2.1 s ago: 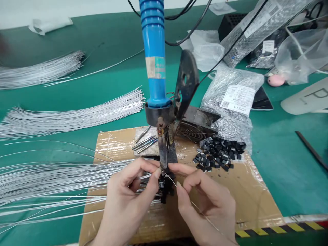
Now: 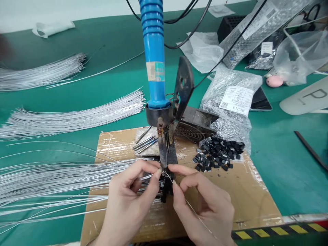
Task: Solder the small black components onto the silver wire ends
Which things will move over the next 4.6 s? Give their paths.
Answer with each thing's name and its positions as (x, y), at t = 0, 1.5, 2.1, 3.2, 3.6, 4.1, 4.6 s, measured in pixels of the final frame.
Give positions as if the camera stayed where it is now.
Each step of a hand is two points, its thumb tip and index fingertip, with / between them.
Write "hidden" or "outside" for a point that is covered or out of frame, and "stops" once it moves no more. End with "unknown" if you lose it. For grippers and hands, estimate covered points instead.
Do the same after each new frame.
thin solder wire: (190, 206) (189, 207) (189, 206) (188, 206) (188, 206) (189, 206) (222, 189)
silver wire lead: (88, 186) (87, 188) (86, 188) (86, 189) (85, 189) (85, 191) (73, 187)
small black component: (166, 171) (165, 171) (166, 171) (166, 172) (166, 172) (164, 176) (157, 174)
left hand: (159, 172)/(161, 178) (159, 173)/(161, 179) (161, 173)/(162, 181) (160, 175)/(161, 182) (159, 175)/(161, 183) (157, 176)/(158, 183) (142, 181)/(149, 180)
right hand: (176, 188)/(180, 198) (175, 188)/(179, 197) (175, 186)/(178, 196) (175, 187)/(177, 195) (176, 186)/(176, 195) (176, 187)/(177, 199) (205, 166)/(208, 175)

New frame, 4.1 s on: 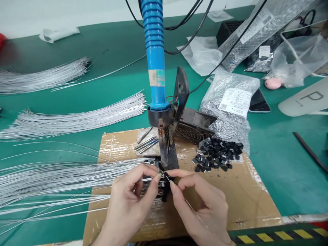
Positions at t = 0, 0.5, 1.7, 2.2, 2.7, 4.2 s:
thin solder wire: (189, 204) (221, 189) (228, 187) (237, 193) (239, 194) (193, 214)
silver wire lead: (89, 189) (78, 185) hidden hidden hidden hidden
small black component: (165, 175) (158, 173) hidden hidden hidden hidden
silver wire lead: hidden hidden (72, 125) (70, 128) (44, 145) (86, 188)
small black component: hidden (197, 160) (206, 167) (211, 170) (210, 171) (167, 196)
left hand: (157, 175)/(159, 183) (143, 180)/(150, 179) (101, 121)/(102, 124) (103, 124)/(104, 127) (96, 138)/(95, 143) (162, 199)/(163, 210)
right hand: (176, 186)/(178, 197) (205, 166)/(207, 175) (212, 165)/(215, 167) (217, 165)/(210, 170) (224, 169)/(211, 169) (170, 199)/(170, 211)

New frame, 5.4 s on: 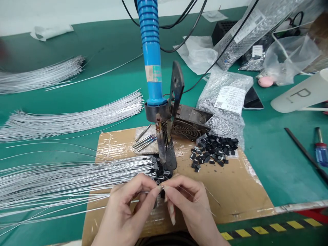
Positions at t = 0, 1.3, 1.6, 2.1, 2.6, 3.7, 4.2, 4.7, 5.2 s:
thin solder wire: (194, 197) (195, 195) (195, 195) (194, 194) (194, 194) (195, 193) (197, 192) (228, 187) (232, 190)
small black component: (162, 187) (163, 185) (163, 184) (164, 183) (162, 181) (164, 183) (163, 181) (160, 181) (160, 180)
left hand: (158, 186)/(158, 201) (158, 184)/(159, 197) (157, 183)/(160, 197) (156, 184)/(160, 193) (156, 182)/(157, 189) (157, 185)/(160, 192) (156, 182)/(158, 187) (154, 182)/(156, 186) (154, 182)/(156, 188)
right hand: (166, 189)/(161, 193) (168, 185)/(164, 194) (168, 184)/(166, 195) (168, 183)/(163, 190) (167, 183)/(161, 185) (168, 183)/(164, 192) (199, 174)/(172, 180) (200, 168)/(199, 167) (199, 170)/(198, 168)

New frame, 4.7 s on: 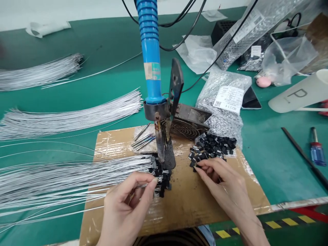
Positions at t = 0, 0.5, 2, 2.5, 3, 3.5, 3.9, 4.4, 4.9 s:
thin solder wire: (225, 186) (229, 189) (192, 192) (191, 196) (190, 193) stops
silver wire lead: (86, 200) (86, 200) (92, 190) (91, 182) (91, 179) (91, 179) stops
small black component: (158, 180) (158, 179) (164, 173) (163, 167) stops
left hand: (152, 181)/(155, 185) (153, 181)/(154, 188) (159, 176)/(161, 184) (157, 171)/(158, 177) (157, 168)/(159, 174) stops
right hand: (199, 167)/(198, 166) (197, 169)/(196, 167) (189, 177)/(181, 160) (178, 179)/(182, 192) (177, 178)/(182, 191) (176, 178)/(181, 190) stops

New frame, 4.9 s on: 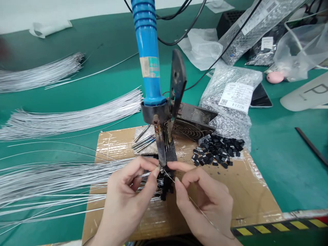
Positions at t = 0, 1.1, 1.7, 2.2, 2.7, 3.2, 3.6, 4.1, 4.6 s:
right hand: (176, 183)/(182, 196) (177, 183)/(180, 195) (176, 183)/(180, 195) (176, 184)/(179, 195) (176, 184)/(178, 193) (175, 184)/(178, 193) stops

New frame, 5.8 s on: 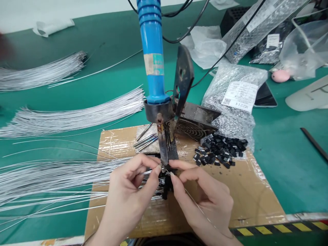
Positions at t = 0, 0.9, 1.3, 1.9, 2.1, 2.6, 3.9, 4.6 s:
thin solder wire: (192, 198) (207, 193) (234, 181) (233, 181) (232, 182) (246, 193) (191, 207) (198, 200)
small black component: (166, 168) (158, 171) hidden hidden hidden hidden hidden hidden
silver wire lead: hidden hidden hidden (73, 120) (68, 120) (25, 146) (86, 198) (87, 198)
small black component: hidden hidden (209, 159) (208, 161) (208, 161) (221, 171) (168, 192) (164, 187)
left hand: (160, 168)/(161, 175) (151, 172)/(153, 179) (125, 160)/(129, 156) (123, 119)/(121, 117) (107, 116)/(109, 116) (92, 168)/(88, 173) (161, 192)/(159, 206) (162, 185)/(160, 199)
right hand: (175, 180)/(177, 188) (191, 171)/(193, 181) (216, 161)/(219, 167) (213, 161)/(217, 165) (213, 161)/(217, 166) (224, 166)/(218, 173) (172, 190)/(174, 204) (168, 187)/(163, 189)

